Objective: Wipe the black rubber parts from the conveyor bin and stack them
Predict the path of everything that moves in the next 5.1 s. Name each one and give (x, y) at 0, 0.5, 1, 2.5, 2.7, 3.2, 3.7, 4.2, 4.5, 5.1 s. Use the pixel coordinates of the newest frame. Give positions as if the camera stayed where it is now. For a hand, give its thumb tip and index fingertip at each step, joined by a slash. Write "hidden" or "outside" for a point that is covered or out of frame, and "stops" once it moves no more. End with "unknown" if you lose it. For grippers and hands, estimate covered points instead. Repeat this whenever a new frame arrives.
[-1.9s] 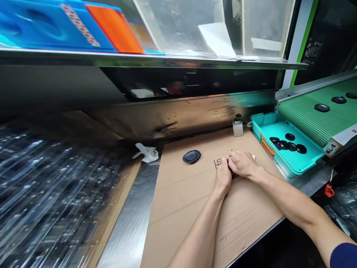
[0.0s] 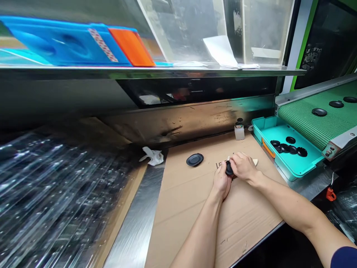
white trimming tool: (229, 159) (229, 159) hidden hidden hidden hidden hidden (237, 158) (235, 163) hidden
left hand: (225, 159)/(231, 160) (222, 159)/(229, 158) (220, 160)/(227, 157) (222, 162)/(229, 160) (222, 162)/(227, 161) (218, 164)/(227, 160) (215, 163)/(224, 161) (215, 161)/(229, 162) (219, 161)/(232, 164) (226, 161)/(236, 173)
right hand: (230, 160)/(230, 162) (231, 160)/(231, 161) (226, 164)/(225, 164) (230, 162)/(229, 163) (229, 164)/(228, 164) (229, 162)/(227, 164) (226, 177)/(225, 180) (234, 159)/(232, 158) (232, 164)/(231, 165) (232, 165)/(231, 166)

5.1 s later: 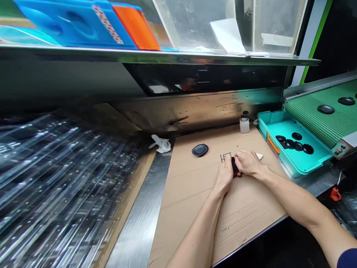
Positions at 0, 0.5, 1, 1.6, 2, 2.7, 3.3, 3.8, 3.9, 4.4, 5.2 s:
black oval rubber part: (234, 166) (237, 168) (220, 162) (224, 159) (226, 158) (224, 161) (227, 162) (226, 161) (224, 157) (223, 159) (226, 155)
cream half-round sponge: (259, 156) (259, 156) (259, 156) (233, 149) (219, 160) (227, 156) (231, 154) (225, 156) (220, 159) (229, 148) (230, 153)
left hand: (229, 153)/(240, 166) (233, 155)/(241, 168) (216, 157)/(230, 155) (220, 155)/(226, 150) (218, 155)/(226, 152) (219, 154)/(226, 147) (221, 155)/(229, 151) (220, 154)/(227, 148) (220, 154)/(226, 147) (222, 153)/(229, 148) (221, 154)/(226, 149)
right hand: (236, 158)/(235, 159) (237, 159)/(237, 163) (252, 146)/(251, 147) (233, 156)/(235, 148) (223, 161)/(223, 156) (231, 155)/(230, 151) (230, 155)/(230, 150) (228, 159)/(229, 152) (228, 160)/(229, 152) (241, 149)/(242, 143) (231, 159)/(227, 156)

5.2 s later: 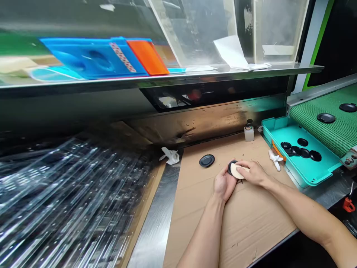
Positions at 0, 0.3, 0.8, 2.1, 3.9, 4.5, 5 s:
black oval rubber part: (233, 168) (233, 169) (240, 169) (242, 185) (202, 202) stops
black oval rubber part: (326, 118) (326, 118) (326, 118) (326, 118) (264, 153) (230, 166) (231, 170)
cream half-round sponge: (237, 171) (243, 176) (247, 158) (248, 163) hidden (249, 170) (239, 162)
left hand: (228, 164)/(233, 160) (227, 163)/(232, 161) (249, 177)/(228, 160) (250, 187)/(245, 177) (270, 149)/(263, 145) (234, 161)/(232, 159) (225, 161)/(231, 161)
right hand: (237, 170)/(234, 166) (243, 170)/(239, 170) (249, 159)/(248, 157) (248, 161)/(248, 161) (247, 163)/(248, 162) (265, 157)/(261, 157) (238, 170)/(236, 163)

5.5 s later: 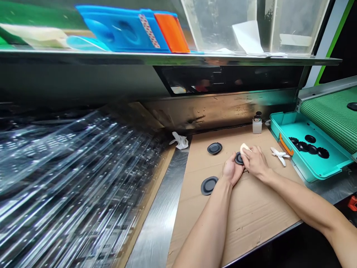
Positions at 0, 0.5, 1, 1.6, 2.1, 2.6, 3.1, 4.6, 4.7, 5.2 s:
cream half-round sponge: (244, 150) (248, 148) (246, 163) (242, 159) (244, 153) (242, 158) (257, 151) stops
white trimming tool: (279, 155) (279, 155) (279, 155) (279, 155) (279, 155) (279, 155) (279, 155) hidden hidden (246, 157)
left hand: (235, 152)/(243, 150) (235, 152)/(243, 150) (236, 150)/(244, 149) (237, 152)/(246, 149) (238, 152)/(247, 149) (237, 152)/(245, 147) (226, 152)/(234, 146) (237, 152)/(244, 146) stops
right hand: (241, 162)/(239, 157) (246, 157)/(245, 151) (245, 161)/(243, 156) (244, 157)/(243, 151) (244, 154)/(244, 148) (242, 158)/(243, 152) (259, 148)/(260, 142) (240, 158)/(240, 161) (240, 162)/(240, 164) (246, 161)/(245, 163)

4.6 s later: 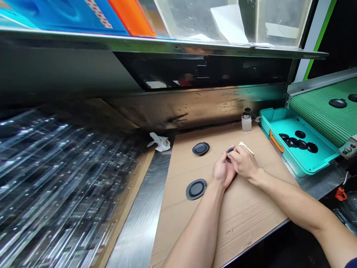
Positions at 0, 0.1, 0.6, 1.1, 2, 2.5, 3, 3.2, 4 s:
black oval rubber part: (230, 155) (231, 155) (233, 156) (233, 157) (237, 162) (237, 163) (239, 165) (238, 163) (225, 158)
white trimming tool: hidden hidden (236, 156) (244, 152) (236, 153) hidden hidden hidden (260, 165)
left hand: (226, 151)/(233, 145) (225, 151)/(233, 145) (226, 151)/(234, 146) (226, 151)/(236, 148) (229, 147)/(240, 161) (233, 149)/(239, 164) (235, 150)/(241, 164) (233, 149)/(239, 164) (220, 153)/(233, 152)
right hand: (230, 157)/(230, 160) (230, 161)/(230, 164) (236, 160)/(235, 162) (245, 148)/(243, 151) (238, 154)/(238, 157) (239, 156)/(240, 158) (240, 156)/(241, 159) (238, 156)/(239, 158) (252, 149)/(252, 151)

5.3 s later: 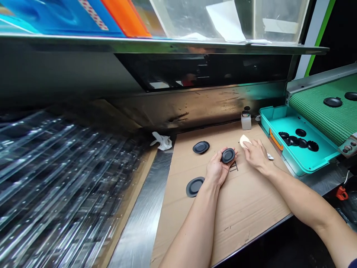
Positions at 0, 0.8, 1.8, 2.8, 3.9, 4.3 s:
black oval rubber part: (228, 156) (232, 155) (232, 155) (243, 158) (241, 160) (239, 160)
cream half-round sponge: (245, 141) (242, 142) (242, 146) stops
left hand: (220, 151)/(226, 149) (224, 149)/(231, 147) (224, 151)/(235, 145) (246, 159)/(226, 143) (248, 159)/(246, 155) (244, 158)/(242, 158)
right hand: (244, 149)/(242, 145) (243, 146)/(242, 137) (243, 151)/(242, 145) (242, 152)/(242, 146) (243, 150)/(242, 144) (242, 149)/(242, 143)

